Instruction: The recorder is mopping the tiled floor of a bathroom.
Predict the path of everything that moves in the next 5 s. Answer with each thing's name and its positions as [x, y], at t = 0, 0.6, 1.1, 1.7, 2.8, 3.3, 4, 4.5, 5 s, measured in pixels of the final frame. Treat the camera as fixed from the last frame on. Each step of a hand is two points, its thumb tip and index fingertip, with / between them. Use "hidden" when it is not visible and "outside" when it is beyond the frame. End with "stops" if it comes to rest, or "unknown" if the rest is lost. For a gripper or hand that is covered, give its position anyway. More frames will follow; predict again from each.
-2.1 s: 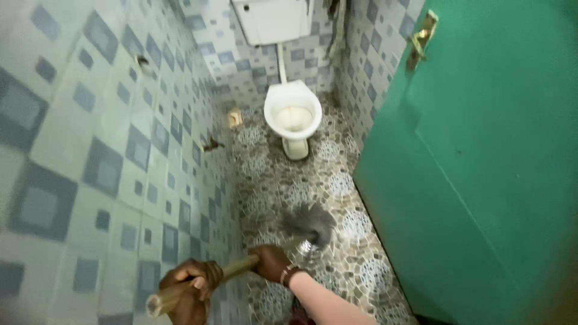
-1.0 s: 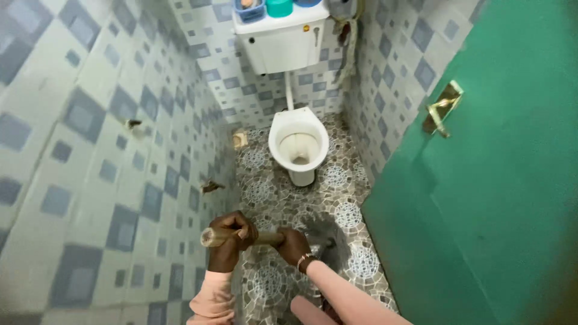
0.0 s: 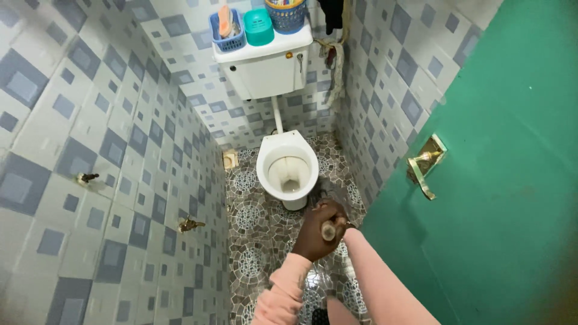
grey string mop with wooden handle: [332, 217] [305, 232] [315, 180] [305, 183] [319, 129] [297, 161] [224, 168] [213, 184] [215, 169]
left hand: [344, 219]/[340, 220] [288, 163]/[288, 165] [311, 160]/[301, 162] [300, 117]/[299, 119] [319, 113]/[313, 116] [289, 99]/[287, 107] [201, 140]/[194, 148] [179, 143]/[172, 153] [181, 138]/[178, 147]
right hand: [309, 205]/[310, 206] [293, 222]/[298, 225] [306, 179]/[311, 179] [299, 178]/[306, 183] [298, 120]/[303, 114] [288, 168]/[300, 168] [228, 181]/[227, 175] [214, 193]/[223, 195] [222, 178]/[224, 177]

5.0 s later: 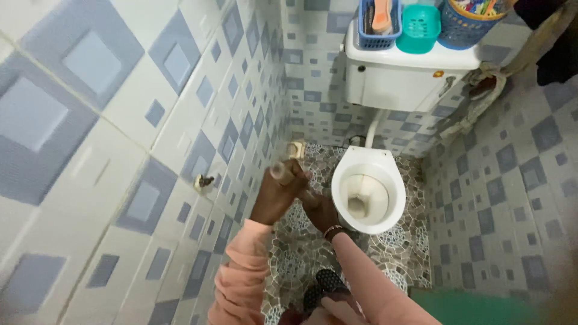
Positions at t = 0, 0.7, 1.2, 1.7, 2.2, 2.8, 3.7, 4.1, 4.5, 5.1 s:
grey string mop with wooden handle: [314, 203] [281, 199] [346, 248] [323, 243] [289, 249] [343, 251] [305, 259] [357, 254] [323, 243] [287, 253]
left hand: [308, 174]/[300, 184] [269, 169]/[267, 178] [305, 215]/[307, 217] [319, 238]/[311, 247] [258, 246]/[258, 256] [302, 239]/[303, 246] unknown
right hand: [305, 201]/[305, 199] [269, 205]/[271, 203] [326, 243]/[329, 243] [303, 234]/[304, 232] [265, 256]/[270, 250] [316, 253]/[322, 254] [273, 278]/[277, 277] [334, 256]/[337, 257] [306, 244]/[308, 239] [262, 258]/[271, 259]

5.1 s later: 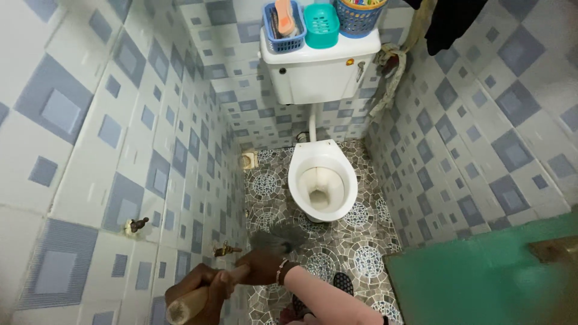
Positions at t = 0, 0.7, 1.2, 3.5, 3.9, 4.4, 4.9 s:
grey string mop with wooden handle: [256, 265] [346, 253] [284, 268] [320, 322] outside outside outside
left hand: [223, 269]/[221, 286] [336, 265]/[334, 271] [270, 295]/[268, 311] unknown
right hand: [234, 277]/[244, 276] [330, 256]/[335, 255] [265, 278]/[268, 271] outside outside outside outside

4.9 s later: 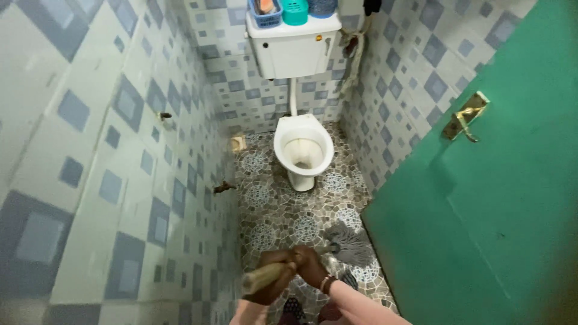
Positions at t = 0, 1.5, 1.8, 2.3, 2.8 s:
grey string mop with wooden handle: [309, 257] [380, 300] outside outside outside
left hand: [293, 269]/[294, 271] [413, 312]/[406, 314] outside outside outside
right hand: [289, 261]/[291, 261] [345, 309]/[343, 308] outside outside outside

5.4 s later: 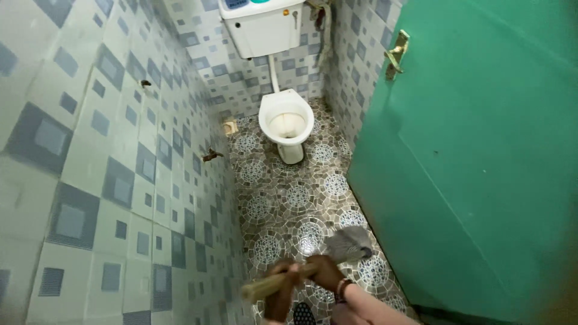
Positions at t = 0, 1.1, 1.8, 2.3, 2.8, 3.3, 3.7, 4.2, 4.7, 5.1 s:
grey string mop with wooden handle: [329, 265] [321, 303] [321, 298] [317, 306] [355, 274] [285, 267] [286, 283] [324, 276] outside [277, 315]
left hand: [308, 310]/[307, 317] [303, 314]/[301, 324] outside outside [343, 288]/[328, 301] [302, 303]/[297, 319] [240, 315]/outside [312, 321]/outside outside outside
right hand: [301, 274]/[307, 277] [298, 314]/[303, 312] [305, 303]/[306, 298] [290, 316]/[295, 315] [331, 271]/[335, 271] [277, 277]/[276, 269] [263, 300]/[265, 293] [304, 282]/[309, 280] outside outside

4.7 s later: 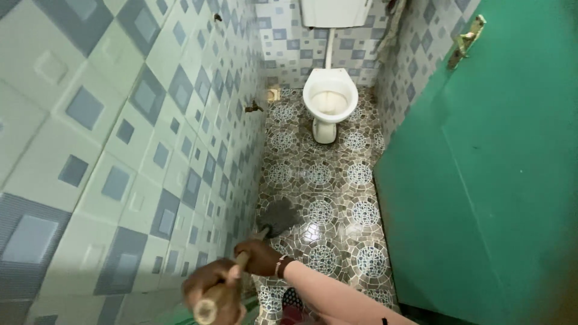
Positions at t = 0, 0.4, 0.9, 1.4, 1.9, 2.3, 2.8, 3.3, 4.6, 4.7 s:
grey string mop with wooden handle: [251, 248] [282, 250] [326, 241] [247, 248] [289, 247] [335, 251] [251, 250] [281, 286] outside outside
left hand: [237, 261]/[234, 281] [211, 268]/[213, 280] [289, 259]/[281, 272] [209, 269]/[195, 263] [220, 259]/[207, 250] [289, 271]/[293, 271] [227, 275]/[235, 271] [226, 309]/[229, 302] unknown
right hand: [234, 264]/[241, 264] [251, 269]/[257, 266] [300, 256]/[305, 235] [226, 273]/[227, 259] [259, 261]/[263, 260] [314, 260]/[314, 258] [234, 265]/[237, 260] [252, 301]/[257, 298] outside outside

